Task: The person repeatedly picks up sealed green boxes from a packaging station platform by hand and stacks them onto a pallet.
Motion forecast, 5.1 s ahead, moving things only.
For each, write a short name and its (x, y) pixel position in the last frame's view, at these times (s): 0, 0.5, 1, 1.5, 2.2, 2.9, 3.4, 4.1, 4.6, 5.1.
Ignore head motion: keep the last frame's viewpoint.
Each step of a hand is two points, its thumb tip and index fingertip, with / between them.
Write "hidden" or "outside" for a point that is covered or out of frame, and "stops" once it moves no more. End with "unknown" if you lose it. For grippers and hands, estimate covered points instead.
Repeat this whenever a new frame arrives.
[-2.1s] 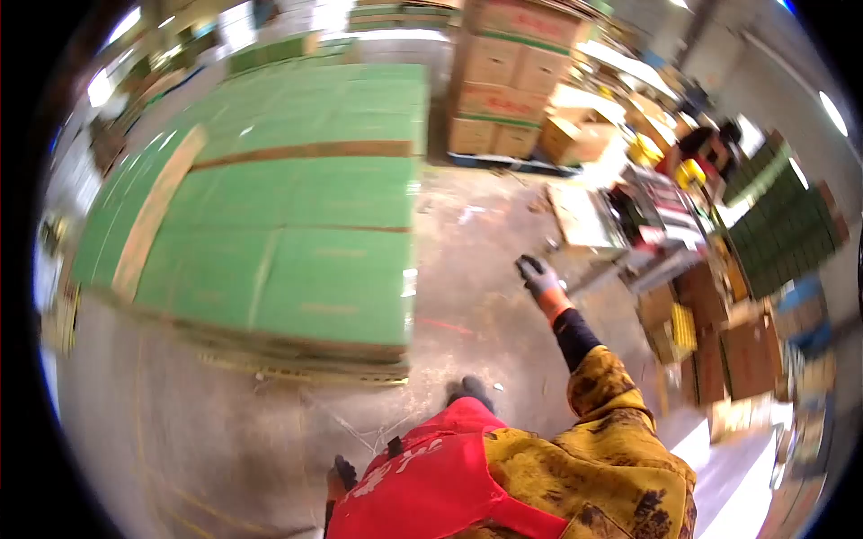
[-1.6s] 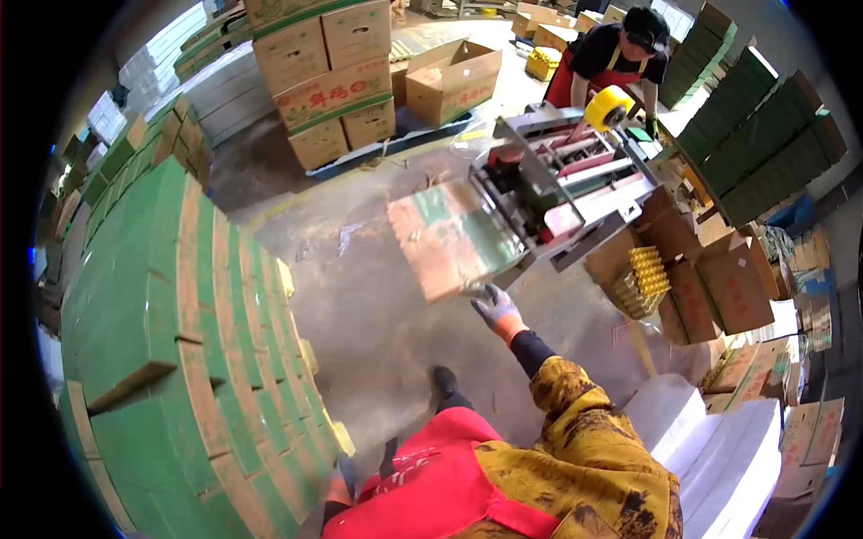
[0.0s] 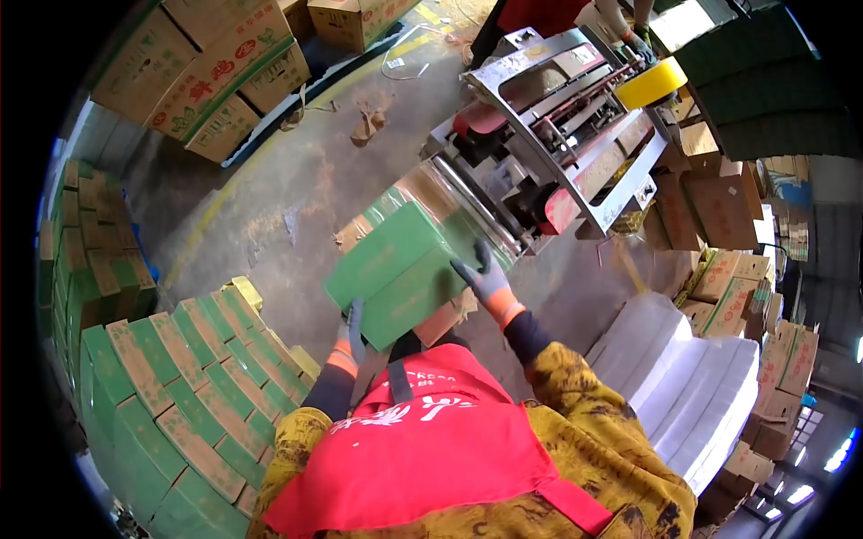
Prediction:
sealed green box: (395, 274) (393, 281) (396, 283) (397, 281) (401, 280) (382, 277) (315, 277) (233, 474) outside outside
sealed green box: hidden hidden hidden hidden (508, 177) (471, 197) (438, 224) (251, 299) outside outside
left hand: (354, 302)/(365, 299) (347, 302)/(371, 298) (364, 311)/(381, 303) (364, 314)/(374, 308) (369, 308)/(376, 302) (331, 306)/(338, 298) (269, 292)/(280, 288) outside/(224, 533) outside outside
right hand: (451, 270)/(477, 241) (442, 295)/(462, 256) (483, 275)/(496, 251) (507, 292)/(513, 273) (516, 268)/(527, 251) (532, 202)/(536, 197) (489, 241)/(494, 218) (346, 261)/(318, 227) unknown

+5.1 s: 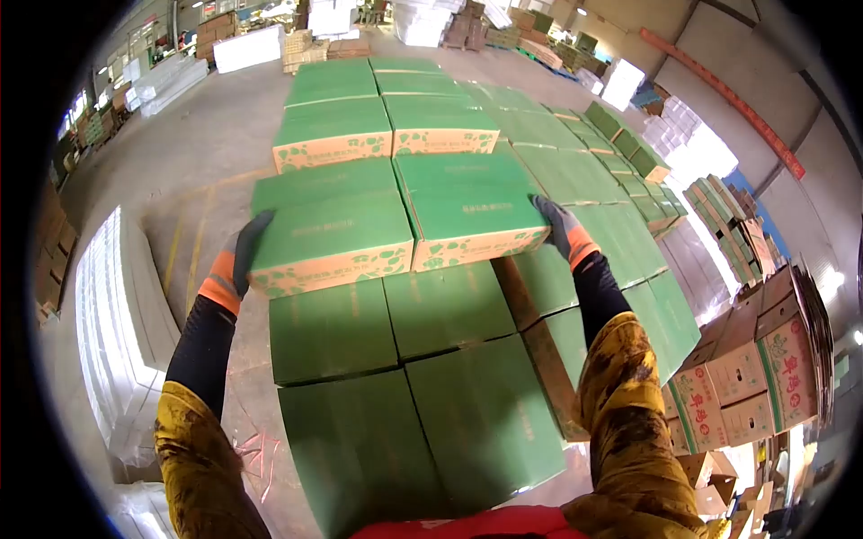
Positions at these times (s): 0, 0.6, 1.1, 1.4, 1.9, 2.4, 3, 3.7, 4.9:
sealed green box: (330, 225) (334, 208) stops
sealed green box: hidden hidden outside outside outside outside (626, 526) (404, 511) hidden
sealed green box: hidden hidden hidden hidden outside outside outside (550, 345) hidden
left hand: (264, 215)/(282, 213) (263, 241)/(264, 206) (657, 432)/(656, 390) (652, 511)/(644, 506) outside (612, 535)/(604, 535) (614, 512)/(616, 507) (232, 430)/(252, 386) (596, 523)/(589, 521)
right hand: (545, 200)/(533, 197) (569, 196)/(562, 193) (649, 491)/(654, 480) outside outside outside outside (649, 379)/(632, 354) outside

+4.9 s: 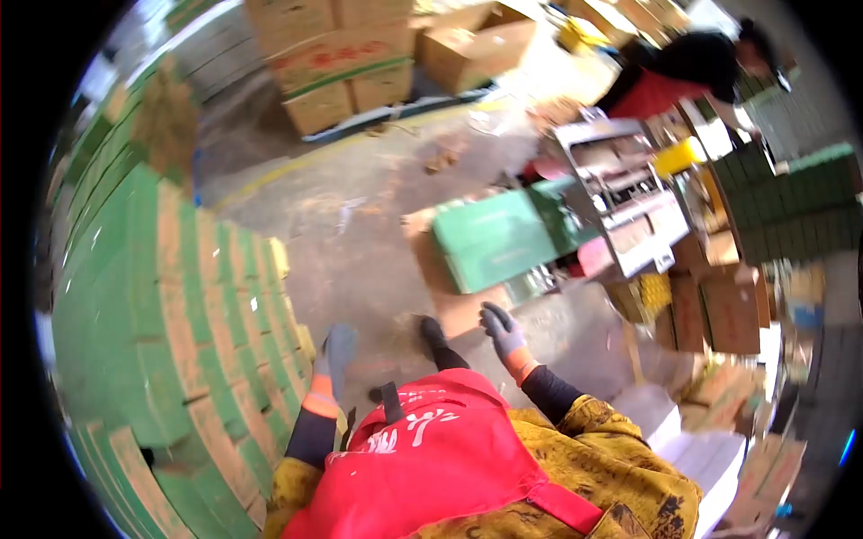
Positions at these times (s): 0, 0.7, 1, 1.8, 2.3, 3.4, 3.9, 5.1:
sealed green box: (494, 240) (463, 240) (401, 269) outside outside hidden hidden hidden
sealed green box: (564, 212) (536, 219) (497, 225) (166, 493) (157, 478) hidden hidden (143, 467)
sealed green box: hidden hidden hidden hidden hidden (430, 272) (458, 293) (69, 269)
left hand: (325, 337)/(335, 328) (406, 278)/(405, 278) (349, 323)/(356, 314) outside outside (475, 191)/(466, 195) (515, 220)/(504, 240) unknown
right hand: (488, 317)/(486, 306) (565, 249)/(567, 241) (541, 242)/(552, 229) (143, 472)/(131, 434) (126, 450)/(120, 426) (379, 291)/(393, 278) (413, 289)/(417, 313) unknown

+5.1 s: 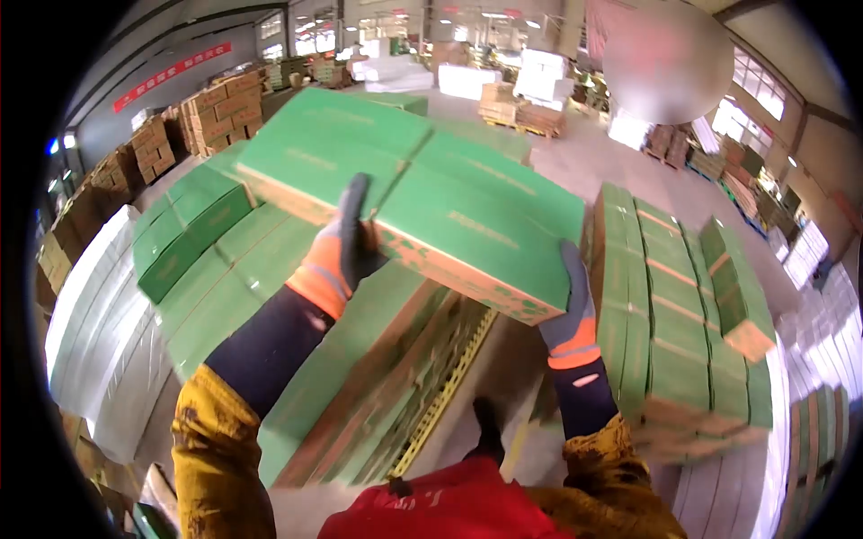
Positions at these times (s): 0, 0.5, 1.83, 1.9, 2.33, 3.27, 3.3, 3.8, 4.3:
sealed green box: (479, 222) (527, 160) hidden hidden hidden (494, 133) stops
sealed green box: (334, 151) (462, 118) hidden hidden hidden (433, 122) stops
sealed green box: hidden hidden (150, 508) (148, 512) (157, 498) (122, 370) (132, 356) (486, 196) (492, 143)
sealed green box: hidden hidden hidden hidden (145, 532) (71, 388) (71, 376) (369, 152) (419, 131)
left hand: (395, 228)/(363, 189) (484, 109)/(487, 119) (177, 522)/(151, 514) (173, 525)/(149, 518) outside unknown
right hand: (566, 254)/(547, 237) (562, 142)/(560, 137) (127, 476)/(123, 462) (144, 482)/(141, 469) (161, 485)/(164, 486) (151, 418)/(147, 379) (165, 412)/(165, 372) (554, 218)/(539, 210) (522, 167)/(528, 153)

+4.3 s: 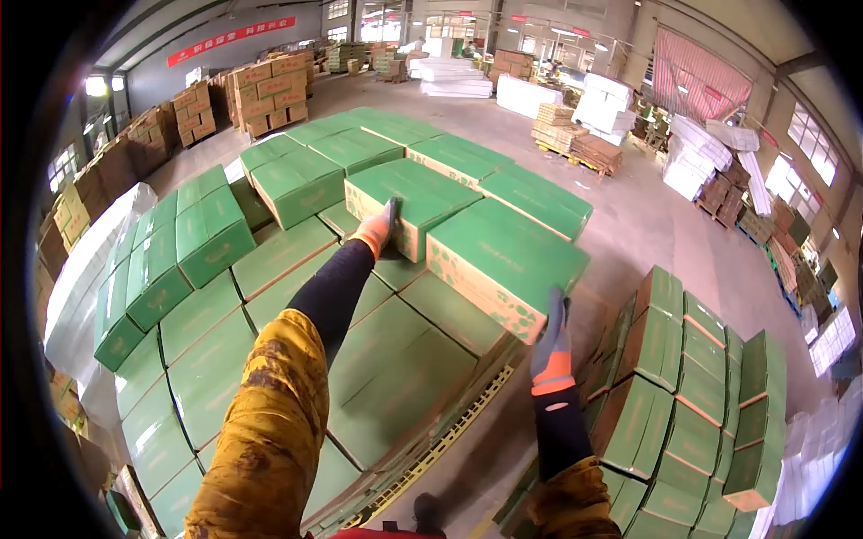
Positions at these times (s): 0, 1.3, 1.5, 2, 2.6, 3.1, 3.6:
left hand: (396, 198)/(404, 217) outside unknown
right hand: (542, 318)/(559, 292) outside outside (229, 536)/(230, 538) (176, 528)/(179, 524) (144, 512)/(142, 499) (115, 491)/(124, 484)

